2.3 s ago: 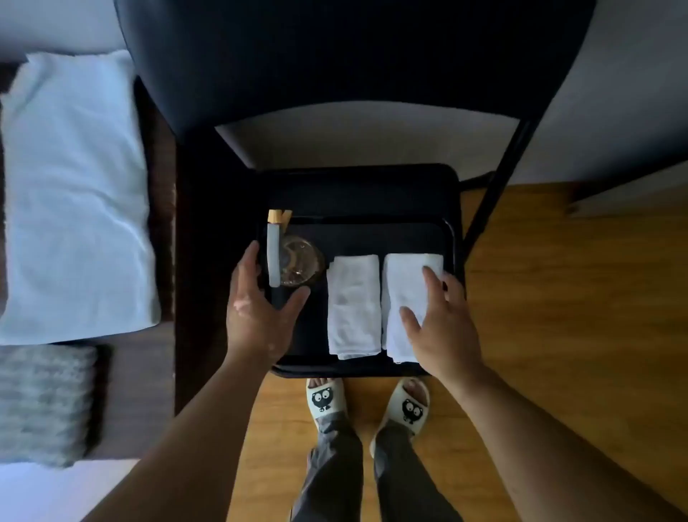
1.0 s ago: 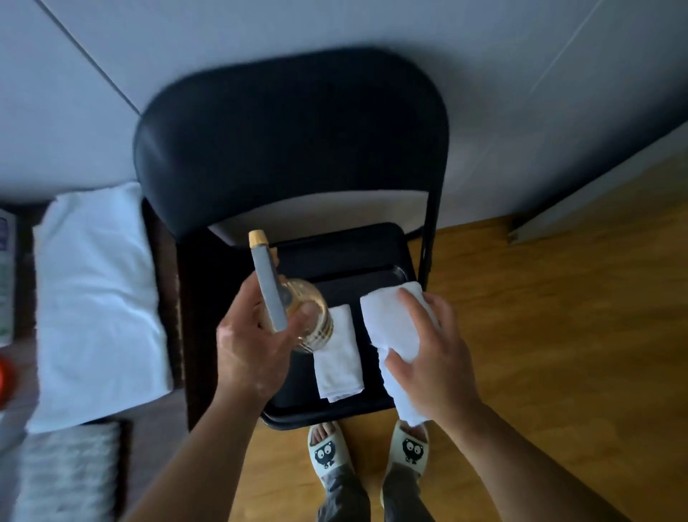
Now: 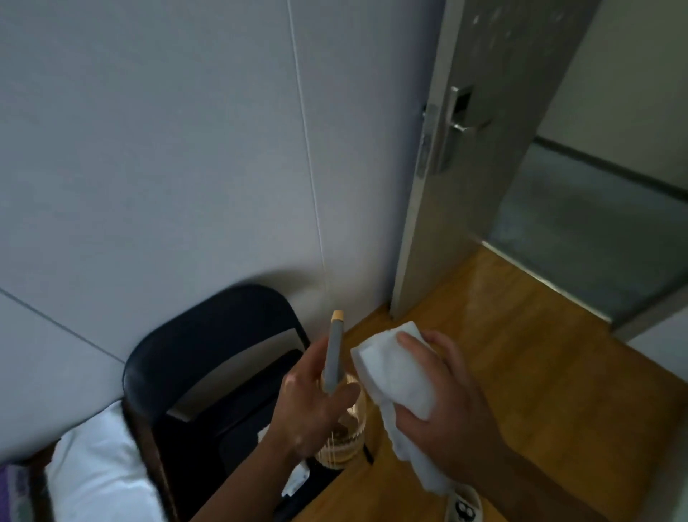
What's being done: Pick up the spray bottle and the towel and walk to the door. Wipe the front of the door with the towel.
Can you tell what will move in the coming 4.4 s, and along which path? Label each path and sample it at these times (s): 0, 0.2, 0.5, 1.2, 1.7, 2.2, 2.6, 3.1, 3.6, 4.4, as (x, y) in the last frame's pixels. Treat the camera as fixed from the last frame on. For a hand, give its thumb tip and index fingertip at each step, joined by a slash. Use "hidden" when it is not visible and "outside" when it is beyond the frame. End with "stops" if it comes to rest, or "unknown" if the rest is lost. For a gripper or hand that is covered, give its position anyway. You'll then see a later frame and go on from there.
clear amber spray bottle with gray head: (341, 409) (454, 363) (619, 280) (648, 127) (631, 70) outside outside outside outside outside
white folded towel: (400, 393) (490, 340) (617, 267) (652, 135) (632, 78) outside outside outside outside outside
left hand: (360, 385)/(351, 340) (476, 329)/(464, 287) (629, 250)/(620, 211) (658, 123)/(662, 82) (647, 53)/(630, 39) outside outside outside outside outside
right hand: (387, 409)/(401, 336) (468, 355)/(491, 281) (592, 274)/(604, 216) (635, 146)/(639, 109) (625, 75)/(621, 59) (656, 3)/outside outside outside outside outside

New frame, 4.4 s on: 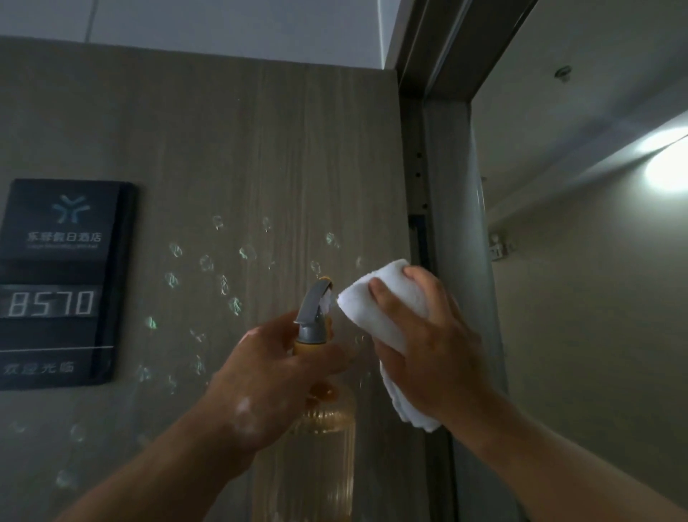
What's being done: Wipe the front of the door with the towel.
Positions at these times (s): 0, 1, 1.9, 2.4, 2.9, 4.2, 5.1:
clear amber spray bottle with gray head: (312, 425) (291, 418) (263, 417) (245, 417) (236, 416) (200, 395) (155, 412)
white folded towel: (392, 328) (388, 242) (364, 247) (354, 218) (350, 239) (327, 204) (280, 262)
left hand: (353, 348)/(353, 342) (335, 339)/(325, 330) (306, 344)/(299, 328) (294, 344)/(287, 327) (289, 344)/(283, 327) (248, 315)/(242, 301) (206, 334)/(207, 322)
right hand: (374, 332)/(376, 278) (379, 236)/(381, 195) (358, 249)/(350, 202) (351, 214)/(346, 174) (344, 237)/(329, 195) (313, 189)/(328, 156) (288, 269)/(257, 229)

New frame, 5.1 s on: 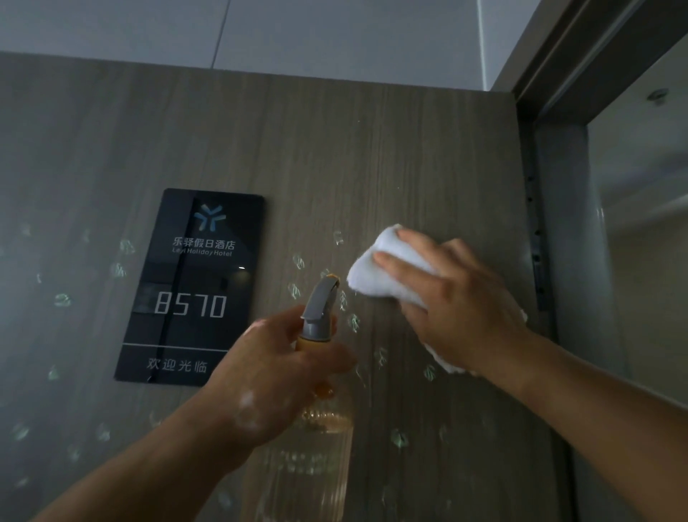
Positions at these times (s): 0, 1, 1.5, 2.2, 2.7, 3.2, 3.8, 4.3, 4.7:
clear amber spray bottle with gray head: (307, 428) (291, 426) (282, 412) (253, 425) (237, 446) (211, 458) (196, 461) (206, 496) outside
white folded towel: (400, 282) (378, 300) (389, 205) (349, 275) (327, 268) (343, 195) (321, 210) (307, 235) (301, 245)
left hand: (352, 352)/(351, 339) (339, 344)/(335, 335) (330, 335)/(317, 325) (303, 346)/(300, 336) (286, 364)/(281, 353) (272, 378)/(263, 375) (249, 378)/(247, 367) (258, 410)/(257, 400) (247, 453)/(237, 445)
right hand: (406, 290)/(381, 247) (383, 316)/(356, 274) (391, 199)/(381, 164) (360, 282)/(324, 249) (336, 268)/(308, 231) (339, 193)/(328, 153) (324, 209)/(303, 171) (310, 240)/(286, 205) (305, 252)/(277, 217)

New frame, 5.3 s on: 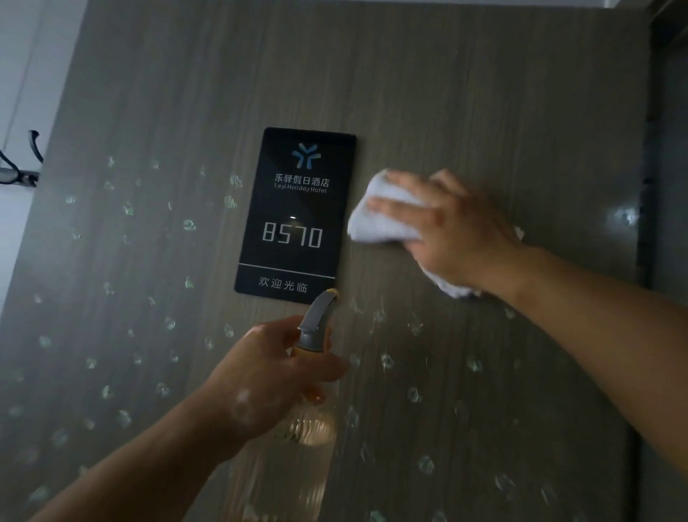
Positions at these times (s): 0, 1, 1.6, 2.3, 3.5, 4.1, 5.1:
clear amber spray bottle with gray head: (298, 430) (422, 460) (463, 501) (505, 512) outside outside outside
white folded towel: (391, 221) (479, 210) (481, 222) (557, 201) (555, 360) (568, 311) (503, 416)
left hand: (342, 363)/(337, 358) (463, 396)/(453, 378) (519, 441)/(497, 422) (559, 454)/(538, 439) outside outside outside/(493, 510)
right hand: (406, 225)/(369, 201) (485, 220)/(467, 178) (490, 245)/(482, 193) (559, 220)/(568, 168) (560, 378)/(560, 329) (568, 323)/(581, 271) (511, 428)/(520, 377)

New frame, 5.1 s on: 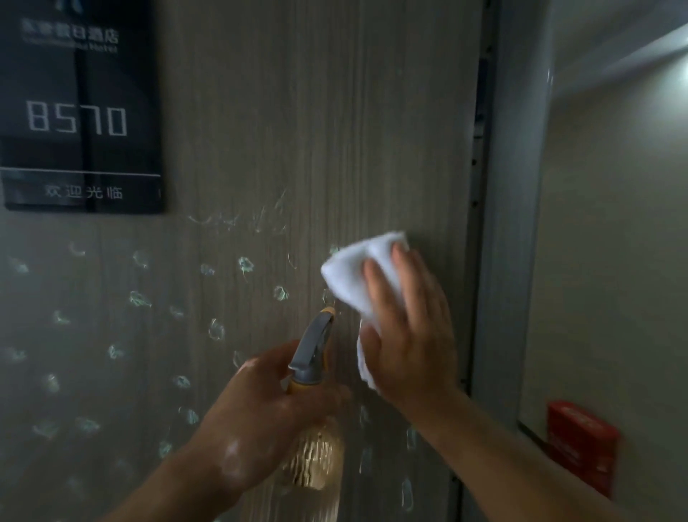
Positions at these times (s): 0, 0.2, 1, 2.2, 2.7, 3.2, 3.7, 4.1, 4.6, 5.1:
clear amber spray bottle with gray head: (303, 457) (303, 453) (284, 406) (220, 423) (212, 419) (179, 435) (144, 440) (122, 426) (80, 466) (63, 484)
white folded towel: (365, 293) (366, 248) (380, 165) (338, 188) (348, 140) (279, 235) (254, 298) (258, 123) (210, 212) (219, 275)
left hand: (349, 399)/(347, 371) (348, 395)/(349, 371) (329, 339)/(317, 319) (270, 354)/(261, 334) (258, 353)/(256, 329) (224, 362)/(226, 335) (194, 366)/(201, 332) (171, 354)/(175, 324) (149, 378)/(144, 346) (128, 389)/(135, 351)
right hand: (373, 302)/(379, 254) (373, 259)/(377, 204) (378, 175)/(391, 117) (340, 196)/(351, 142) (344, 150)/(357, 90) (297, 253)/(277, 197) (274, 312)/(242, 269) (266, 138)/(254, 73) (237, 227)/(204, 172) (247, 290)/(216, 242)

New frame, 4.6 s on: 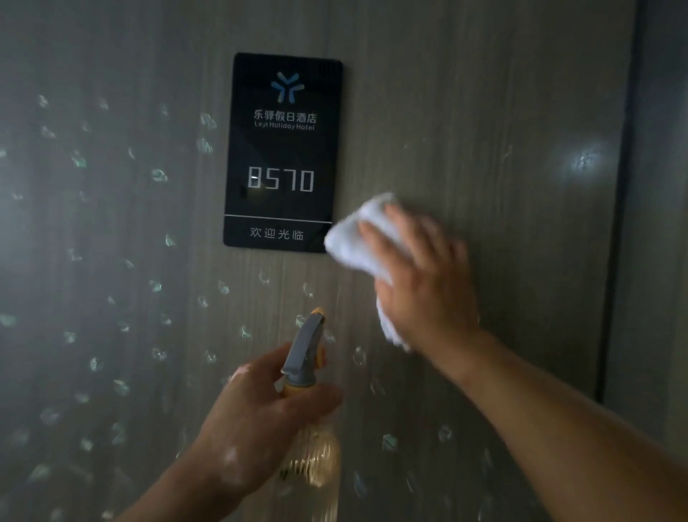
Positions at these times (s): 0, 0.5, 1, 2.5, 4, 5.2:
clear amber spray bottle with gray head: (301, 461) (303, 473) (318, 465) (447, 398) (389, 355) (314, 402)
white folded towel: (368, 254) (368, 308) (411, 283) (482, 278) (540, 191) (398, 227)
left hand: (345, 395)/(334, 366) (346, 403)/(336, 370) (364, 407)/(356, 365) (499, 360)/(497, 324) (431, 311)/(412, 291) (353, 361)/(350, 320)
right hand: (387, 268)/(368, 221) (389, 323)/(370, 280) (402, 290)/(424, 237) (485, 252)/(491, 226) (516, 206)/(554, 152) (424, 263)/(398, 210)

